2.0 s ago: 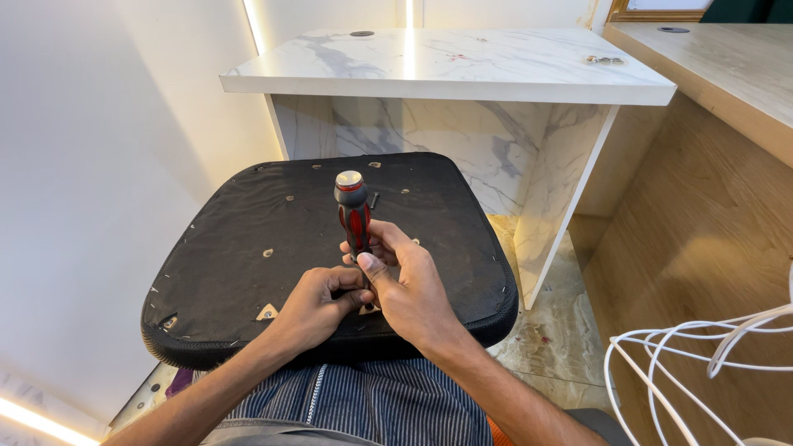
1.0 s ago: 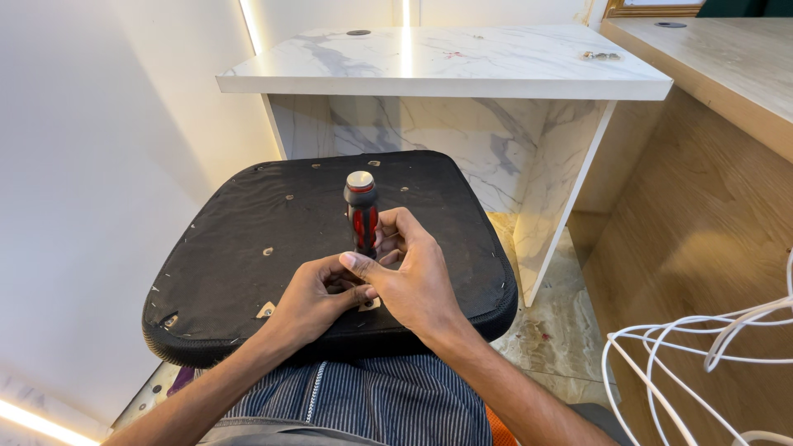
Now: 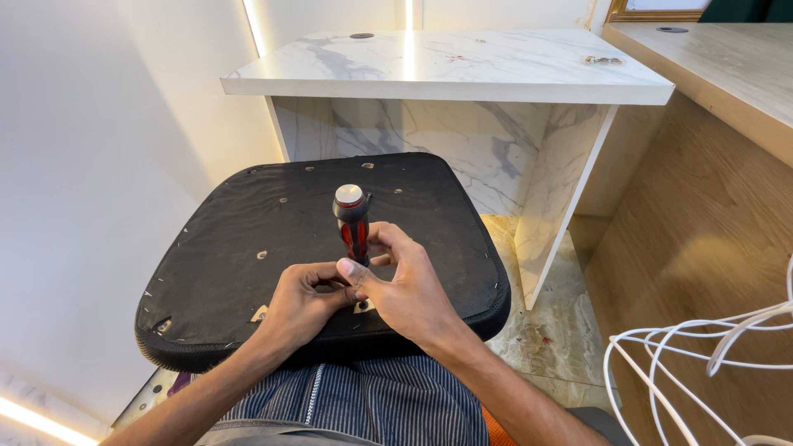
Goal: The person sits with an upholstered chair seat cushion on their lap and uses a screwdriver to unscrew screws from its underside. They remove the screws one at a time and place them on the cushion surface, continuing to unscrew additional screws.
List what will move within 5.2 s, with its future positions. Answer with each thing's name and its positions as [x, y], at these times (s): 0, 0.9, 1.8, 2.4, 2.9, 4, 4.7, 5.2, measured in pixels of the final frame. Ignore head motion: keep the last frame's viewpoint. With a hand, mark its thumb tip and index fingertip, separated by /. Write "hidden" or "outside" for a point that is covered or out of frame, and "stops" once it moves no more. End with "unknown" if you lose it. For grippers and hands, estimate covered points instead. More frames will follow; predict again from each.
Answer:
red and black screwdriver: [353, 232] [363, 223] [380, 230] [360, 222] [366, 223] [360, 223] [364, 222] [356, 225]
right hand: [341, 264]/[346, 243] [352, 258]/[354, 236] [344, 257]/[367, 244] [356, 248]/[345, 219] [348, 253]/[359, 232] [341, 264]/[348, 244] [349, 254]/[358, 231] [353, 257]/[352, 234]

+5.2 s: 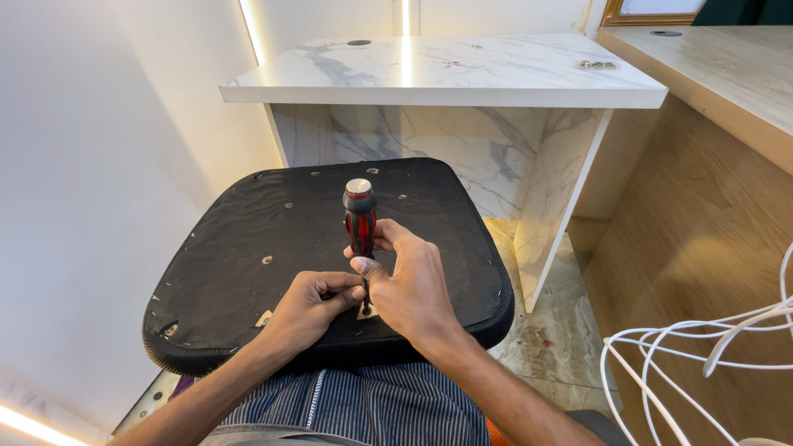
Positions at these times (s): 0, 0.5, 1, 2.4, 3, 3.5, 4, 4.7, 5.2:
red and black screwdriver: [361, 228] [375, 220] [369, 221] [409, 284] [463, 296] [451, 303] [409, 294] [382, 282] [368, 283]
long dark screw: [367, 305] [366, 306] hidden hidden [432, 215] [418, 208] [379, 234] [303, 283] [253, 318]
left hand: [363, 290]/[375, 291] [365, 297]/[375, 290] [364, 299]/[373, 291] [380, 234]/[369, 207] [427, 232]/[417, 217] [419, 216]/[417, 198] [377, 217]/[386, 210] [289, 293]/[319, 273] [246, 311]/[252, 297]
right hand: [357, 260]/[356, 237] [361, 250]/[366, 231] [356, 255]/[366, 241] [403, 288]/[400, 260] [465, 306]/[456, 269] [455, 311]/[446, 275] [412, 303]/[403, 269] [392, 283]/[383, 266] [384, 286]/[376, 269]

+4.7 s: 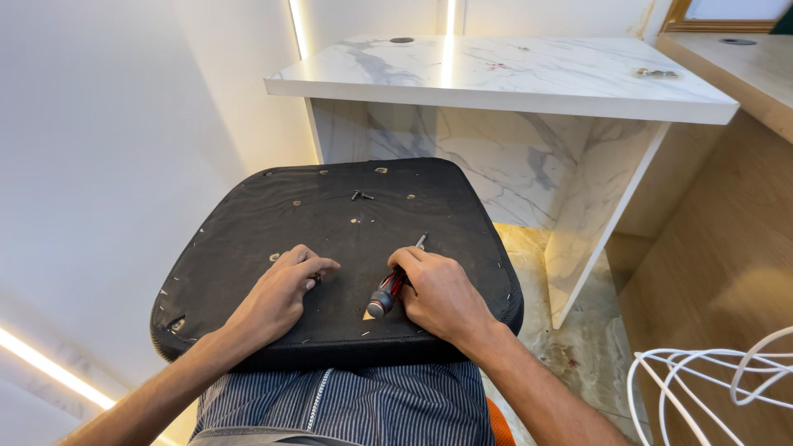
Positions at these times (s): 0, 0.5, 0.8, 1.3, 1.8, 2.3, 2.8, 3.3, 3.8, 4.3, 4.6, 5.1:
red and black screwdriver: [393, 284] [380, 284] [377, 286] [382, 286] [385, 287] [382, 296] [383, 293] [345, 235] [290, 213] [269, 210] stops
black chair seat cushion: [338, 253] [341, 256] [348, 255] [363, 253] stops
long dark screw: [317, 278] [267, 307] [280, 298] [290, 291] [293, 283] [291, 282] [295, 285] [292, 285] [286, 288] hidden hidden hidden
left hand: [304, 286]/[334, 269] [261, 300]/[268, 287] [275, 293]/[282, 280] [286, 288]/[295, 278] [294, 293]/[299, 264] [294, 294]/[300, 266] [290, 294]/[299, 262] [293, 294]/[302, 259] [286, 295]/[294, 280] [281, 295]/[292, 280] [277, 294]/[289, 282] [281, 292]/[293, 277]
right hand: [403, 285]/[395, 267] [396, 287]/[389, 270] [392, 284]/[387, 269] [397, 285]/[393, 271] [402, 287]/[398, 273] [396, 300]/[387, 279] [393, 300]/[385, 277] [324, 252]/[344, 251] [264, 229]/[286, 227] [241, 230]/[269, 231] stops

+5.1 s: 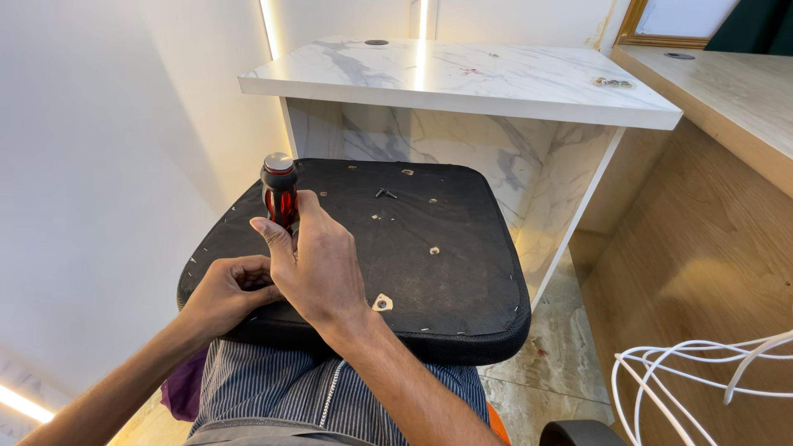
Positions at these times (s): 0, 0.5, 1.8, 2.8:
red and black screwdriver: [281, 201] [264, 194] [268, 192] [276, 189]
right hand: [254, 221]/[279, 220] [237, 220]/[275, 212] [248, 225]/[279, 217] [268, 220]/[277, 203]

